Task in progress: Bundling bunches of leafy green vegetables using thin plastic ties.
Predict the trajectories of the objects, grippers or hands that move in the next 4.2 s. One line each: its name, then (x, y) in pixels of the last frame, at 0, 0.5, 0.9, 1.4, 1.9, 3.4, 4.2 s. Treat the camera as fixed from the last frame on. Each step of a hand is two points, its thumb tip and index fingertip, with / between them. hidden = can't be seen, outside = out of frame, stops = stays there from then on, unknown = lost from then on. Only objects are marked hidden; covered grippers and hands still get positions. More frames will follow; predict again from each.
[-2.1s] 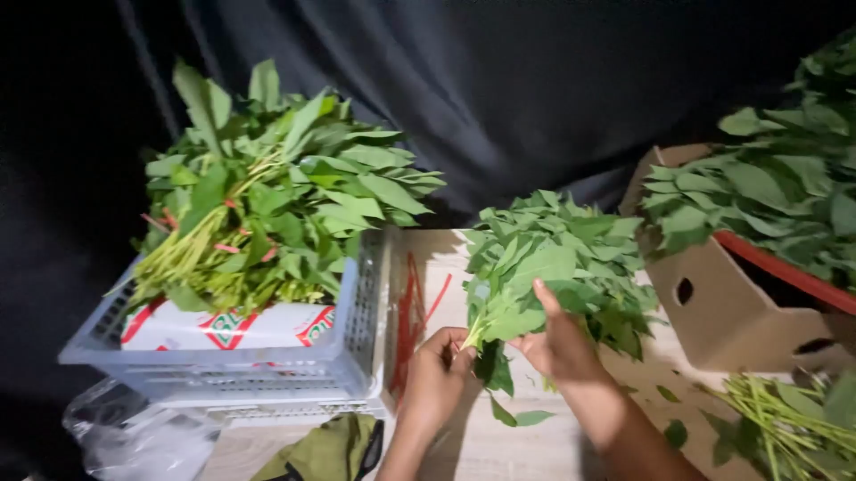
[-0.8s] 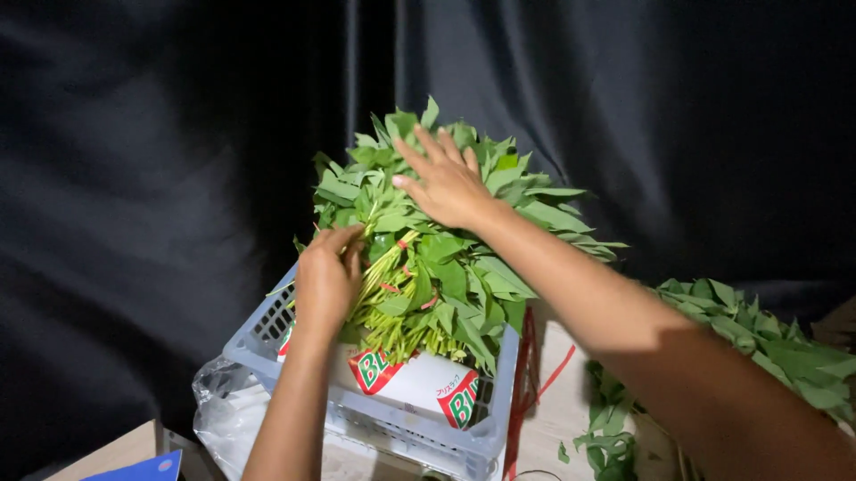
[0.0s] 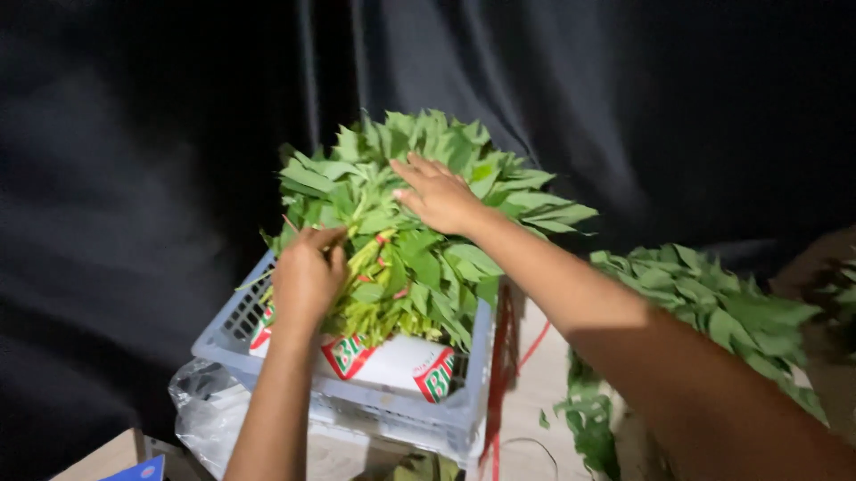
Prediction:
tied bunch of leafy greens: (370, 198) (356, 173) stops
thin red plastic tie: hidden hidden hidden hidden (530, 310) outside outside
left hand: (338, 249)/(343, 234) (428, 295)/(418, 258) (606, 438)/(600, 429) (505, 339)/(520, 350) (503, 327)/(518, 330) (536, 355)/(514, 355) outside
right hand: (398, 190)/(392, 161) (569, 250)/(558, 228) (587, 415)/(583, 427) (596, 471)/(595, 470) (595, 461)/(592, 460) outside outside

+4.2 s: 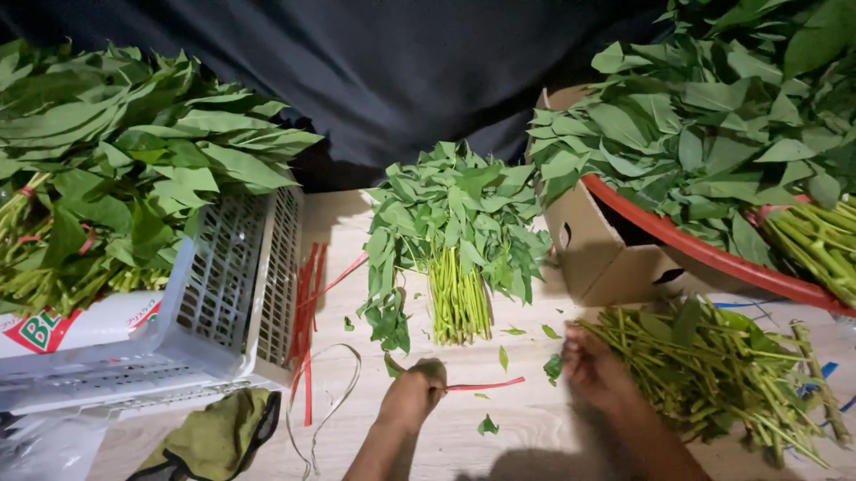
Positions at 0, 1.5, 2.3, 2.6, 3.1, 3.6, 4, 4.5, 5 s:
forked leafy green stem: hidden hidden (485, 266) (489, 242) (500, 249) (568, 148) (499, 183) (561, 109) (566, 137)
left hand: (435, 388)/(438, 399) (473, 347)/(471, 350) (453, 316)/(450, 294) (453, 275)/(456, 279) (426, 266)/(436, 274) (402, 275)/(414, 283) (458, 260)/(450, 244) (469, 276)/(471, 279) (466, 322)/(475, 322)
right hand: (576, 335)/(573, 335) (539, 341)/(534, 343) (501, 294)/(501, 296) (510, 272)/(508, 265) (530, 260)/(531, 262) (613, 210)/(601, 202) (523, 253)/(518, 240) (559, 204)/(555, 189) (556, 209)/(558, 203)

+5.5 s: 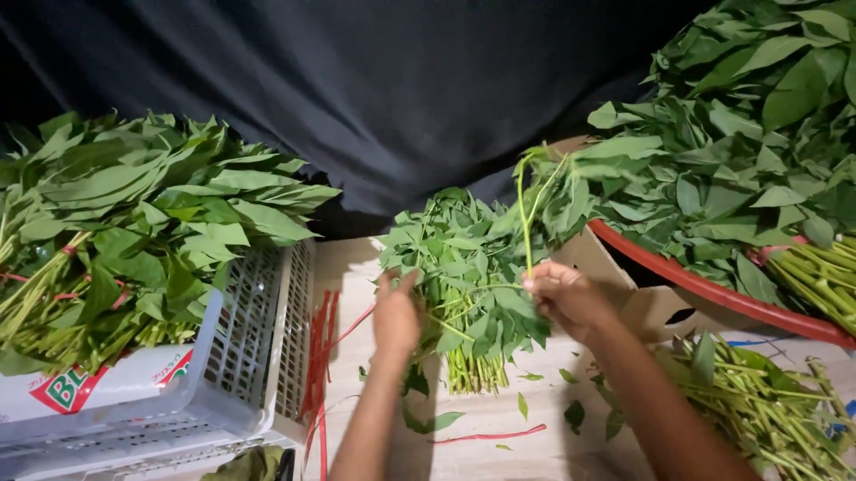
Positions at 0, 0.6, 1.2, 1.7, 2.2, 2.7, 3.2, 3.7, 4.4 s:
forked leafy green stem: (524, 224) (525, 238) (481, 257) (494, 275) (487, 239) (475, 244) (460, 276) (470, 282) (472, 264)
loose bunch of leafy sprigs: hidden (476, 285) (445, 261) (401, 266) (412, 250) (392, 274) (402, 295) (421, 262) (425, 278)
left hand: (420, 313)/(427, 281) (512, 315)/(507, 317) (434, 184)/(438, 181) (310, 152)/(313, 158) (386, 170)/(384, 171) (366, 177)/(373, 173) (448, 272)/(442, 280) (463, 285)/(467, 286) (434, 248)/(432, 242)
right hand: (529, 287)/(531, 281) (511, 291)/(516, 291) (462, 309)/(468, 308) (488, 327)/(494, 325) (482, 297)/(477, 284) (483, 302)/(473, 289) (487, 317)/(485, 306) (477, 300)/(473, 288) (507, 290)/(497, 278)

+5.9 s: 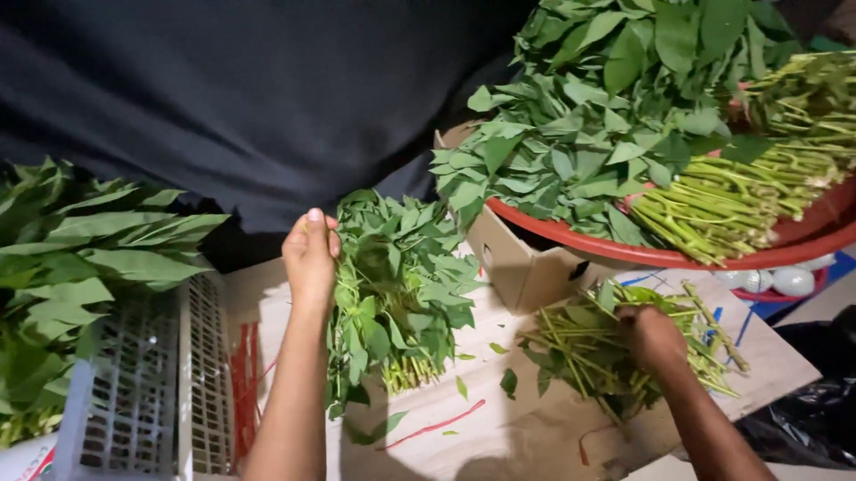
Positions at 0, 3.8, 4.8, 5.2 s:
loose bunch of leafy sprigs: (358, 294) (369, 309) (340, 317) (315, 333)
left hand: (313, 211)/(336, 223) (319, 221)/(342, 233) (290, 223)/(314, 234) (235, 239)/(269, 247)

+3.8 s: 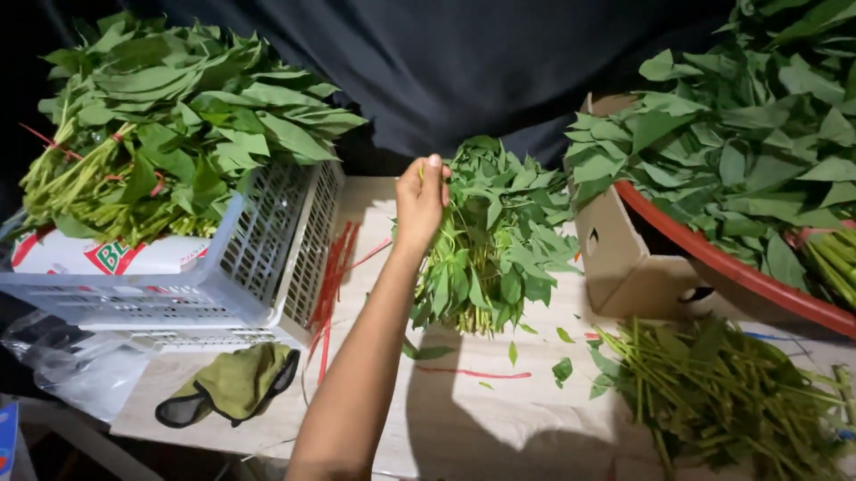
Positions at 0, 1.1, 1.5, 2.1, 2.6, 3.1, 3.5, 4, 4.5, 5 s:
loose bunch of leafy sprigs: (448, 254) (420, 251) (395, 255) (377, 288) (400, 283) (459, 328) (489, 321) (492, 307) (470, 303) (498, 314)
green stem with side leaf: hidden hidden hidden (480, 269) (496, 208) (551, 223) (562, 207) (618, 193) (631, 282) hidden
left hand: (432, 156)/(449, 174) (407, 150)/(424, 167) (357, 149)/(382, 165) (361, 192)/(369, 203) (428, 203)/(423, 208) (531, 313)/(540, 297) (531, 295)/(511, 250) (511, 259)/(514, 258) (481, 233)/(482, 230) (539, 267)/(530, 255)

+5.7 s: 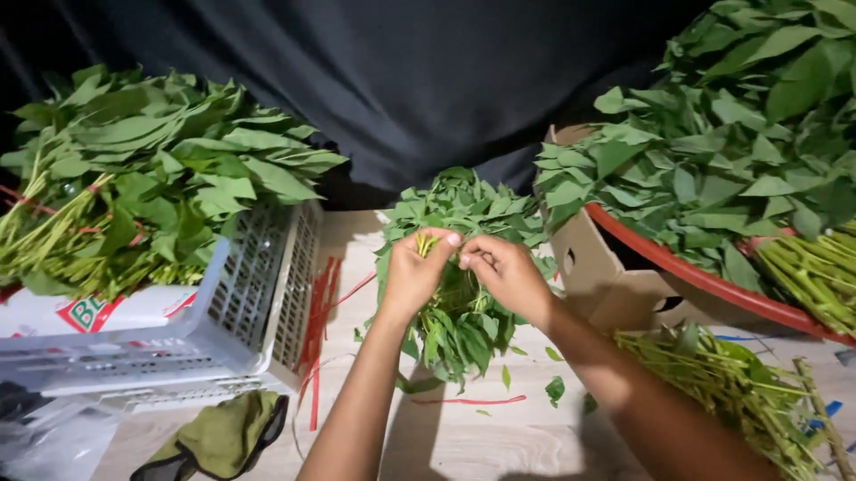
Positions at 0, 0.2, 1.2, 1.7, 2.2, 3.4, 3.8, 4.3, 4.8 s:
loose bunch of leafy sprigs: (452, 318) (419, 319) (309, 340) (359, 327) (337, 335) (397, 305) (384, 294) (389, 302) (405, 302)
green stem with side leaves: hidden hidden (399, 265) (398, 250) (412, 260) (453, 198) (464, 196) (450, 201) (487, 203)
left hand: (461, 243)/(456, 233) (406, 226)/(411, 237) (335, 267)/(338, 270) (368, 248)/(372, 254) (386, 286)/(382, 290) (438, 242)/(438, 245) (427, 240)/(433, 245) (433, 238)/(435, 237) (398, 214)/(402, 212)
right hand: (467, 258)/(459, 256) (428, 253)/(420, 248) (407, 273)/(400, 267) (406, 257)/(403, 252) (438, 261)/(433, 265) (452, 203)/(452, 198) (470, 191)/(465, 189) (448, 206)/(441, 201) (483, 205)/(481, 203)

